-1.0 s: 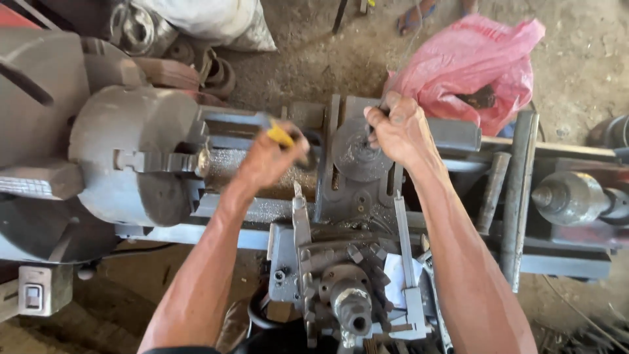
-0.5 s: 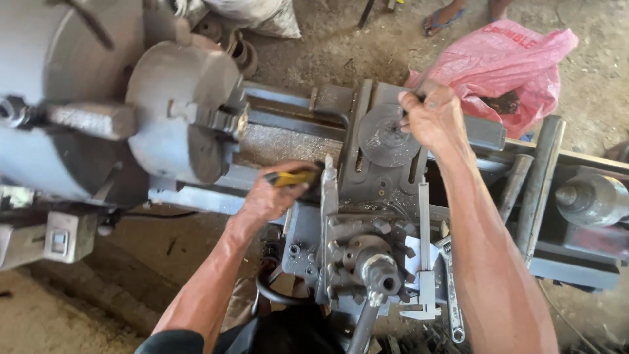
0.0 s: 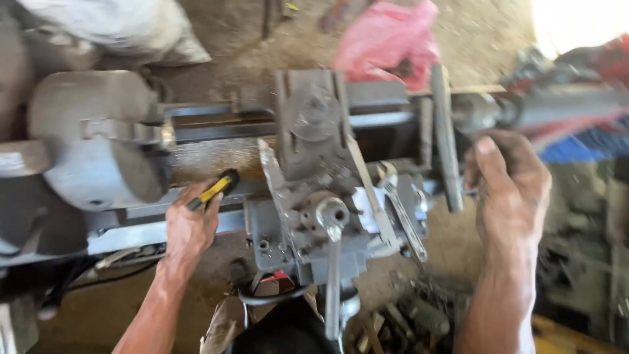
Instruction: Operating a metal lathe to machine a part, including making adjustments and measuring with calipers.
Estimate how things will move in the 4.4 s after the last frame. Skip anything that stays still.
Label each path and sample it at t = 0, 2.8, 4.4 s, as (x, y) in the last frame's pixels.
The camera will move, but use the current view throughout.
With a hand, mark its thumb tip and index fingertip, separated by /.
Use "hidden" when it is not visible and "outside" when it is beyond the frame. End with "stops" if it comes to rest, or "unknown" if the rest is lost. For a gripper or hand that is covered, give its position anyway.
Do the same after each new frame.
yellow-handled brush: (214, 190) (203, 213) (238, 182)
black carriage handwheel: (272, 292) (272, 292) (292, 276)
left hand: (221, 196)/(215, 183) (175, 231)/(206, 209) (231, 186)/(238, 172)
right hand: (479, 140)/(471, 148) (276, 353)/(278, 337) (259, 300)/(257, 290)

